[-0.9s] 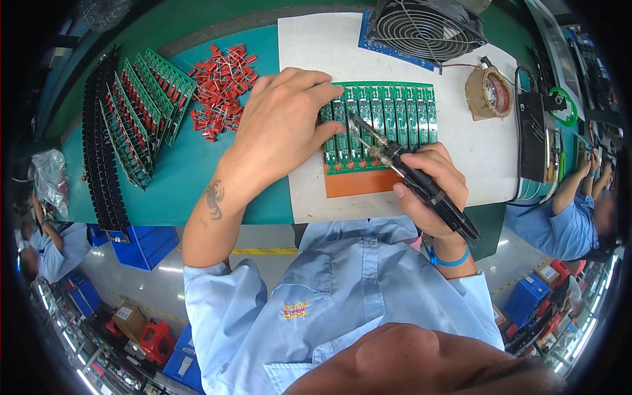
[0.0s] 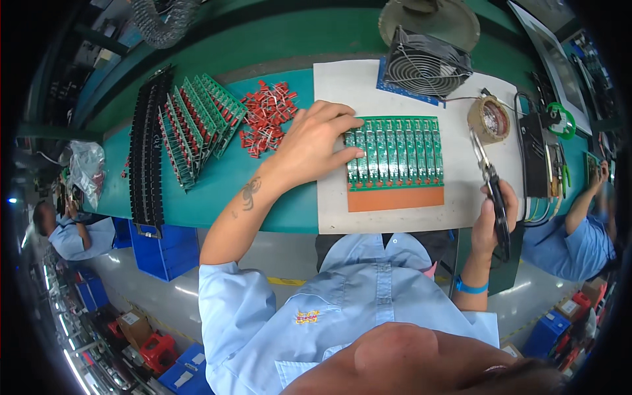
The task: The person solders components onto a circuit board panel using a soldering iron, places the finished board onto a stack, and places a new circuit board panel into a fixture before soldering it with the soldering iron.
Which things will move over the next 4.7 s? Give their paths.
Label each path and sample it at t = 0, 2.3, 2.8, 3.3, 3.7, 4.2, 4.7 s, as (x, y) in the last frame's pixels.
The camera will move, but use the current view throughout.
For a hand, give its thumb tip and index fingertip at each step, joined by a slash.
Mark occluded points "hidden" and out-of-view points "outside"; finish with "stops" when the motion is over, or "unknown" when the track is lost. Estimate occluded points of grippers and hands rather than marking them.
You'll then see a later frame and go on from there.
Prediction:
black soldering iron: (493, 188) (411, 194) (412, 195) (412, 195) (443, 205) (505, 172) (511, 177)
left hand: (351, 150)/(355, 123) (346, 156)/(350, 130) (346, 155)/(350, 129) (346, 155)/(350, 129) (344, 155)/(349, 128) (336, 152)/(342, 123) (333, 151)/(339, 121)
right hand: (484, 200)/(495, 179) (397, 209)/(395, 181) (397, 208)/(397, 181) (397, 207)/(397, 180) (427, 221)/(436, 194) (505, 188)/(509, 166) (524, 190)/(514, 167)

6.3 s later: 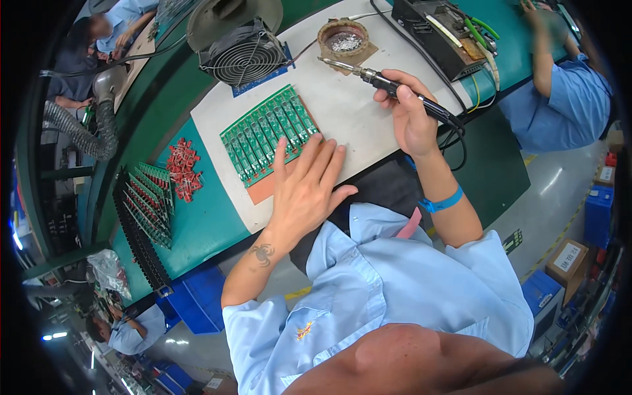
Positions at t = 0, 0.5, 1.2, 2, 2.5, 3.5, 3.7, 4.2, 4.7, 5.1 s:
black soldering iron: (393, 89) (393, 111) (381, 158) (380, 156) (395, 108) (390, 90) (391, 90) (375, 162) (365, 184) (363, 184)
green circuit board panel: (269, 134) (275, 132) (277, 139) (277, 139) (277, 139) (275, 150) (275, 148) (270, 144) stops
orange fixture plate: (265, 189) (235, 171) (292, 184) (292, 184) (292, 184) (264, 196) (242, 179) (237, 187) stops
left hand: (353, 187)/(339, 150) (319, 195)/(310, 155) (303, 155)/(313, 121) (304, 155)/(314, 121) (304, 156)/(308, 110) (300, 206)/(240, 166) (282, 209)/(223, 173) (257, 180)/(220, 145) (237, 118)/(228, 100) (241, 118)/(233, 106)
right hand: (400, 89)/(380, 71) (386, 124)/(384, 96) (374, 175)/(364, 150) (374, 173)/(362, 149) (372, 124)/(370, 92) (373, 109)/(378, 73) (375, 110)/(379, 77) (379, 182)/(368, 153) (363, 205)/(345, 181) (360, 205)/(342, 180)

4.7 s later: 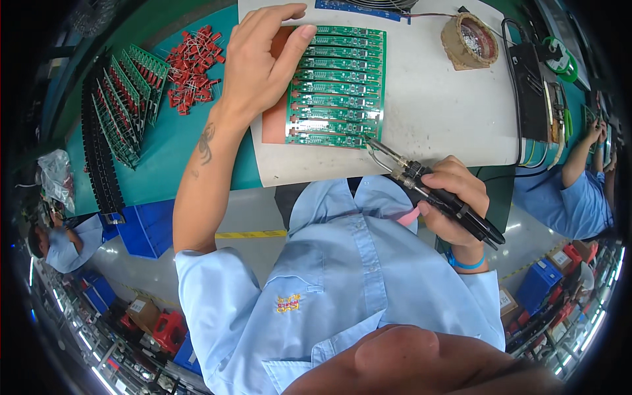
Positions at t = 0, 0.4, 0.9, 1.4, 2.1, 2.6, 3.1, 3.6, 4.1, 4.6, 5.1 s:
black soldering iron: (434, 192) (433, 190) (429, 191) (440, 190) (432, 183) (431, 182) (438, 179) (430, 173) (430, 172) (430, 172) (498, 108)
left hand: (317, 34)/(308, 6) (320, 36)/(313, 16) (317, 40)/(311, 22) (318, 40)/(308, 23) stops
right hand: (417, 208)/(419, 179) (414, 207)/(416, 177) (412, 208)/(415, 179) (419, 208)/(422, 178) (412, 198)/(413, 166) (411, 197)/(413, 165) (417, 193)/(421, 159) (411, 187)/(413, 154) (411, 187)/(412, 153) (412, 186)/(414, 152) (467, 132)/(492, 102)

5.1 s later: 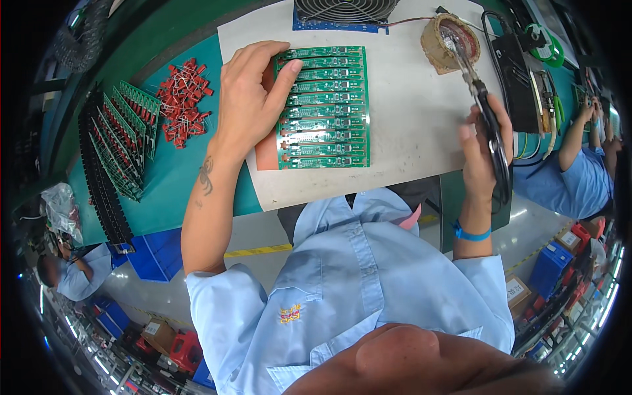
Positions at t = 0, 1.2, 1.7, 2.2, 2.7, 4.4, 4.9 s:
black soldering iron: (484, 109) (423, 182) (479, 101) (473, 113) (474, 113) (432, 177) (425, 177)
right hand: (455, 136)/(477, 103) (407, 197)/(405, 165) (463, 122)/(486, 93) (450, 121)/(469, 91) (451, 123)/(468, 95) (414, 196)/(415, 160) (409, 195)/(408, 162)

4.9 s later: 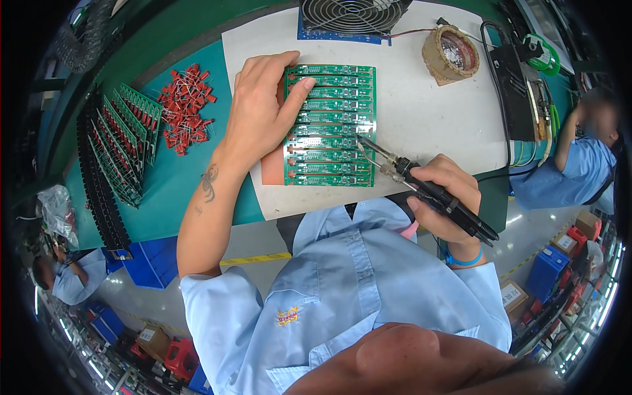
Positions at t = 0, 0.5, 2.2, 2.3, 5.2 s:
black soldering iron: (426, 187) (437, 187) (424, 175) (425, 175) (430, 149)
right hand: (410, 204)/(409, 172) (418, 202)/(419, 169) (411, 191)/(409, 159) (410, 192)/(409, 158) (413, 166)/(411, 132)

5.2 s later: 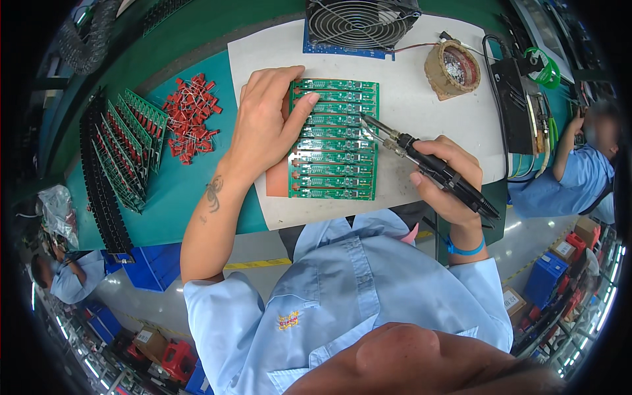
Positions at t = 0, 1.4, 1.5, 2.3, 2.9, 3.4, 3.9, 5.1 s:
black soldering iron: (430, 164) (440, 179) (436, 177) (432, 175) (490, 135) (444, 176) (437, 178) (452, 168)
green circuit board panel: (335, 138) (338, 147) (338, 148) (339, 148) (339, 148) (339, 156) stops
right hand: (413, 180)/(412, 148) (420, 196)/(424, 166) (417, 193)/(420, 162) (414, 193)/(416, 160) (456, 147)/(475, 118) (428, 193)/(432, 157) (421, 195)/(421, 163) (435, 180)/(443, 147)

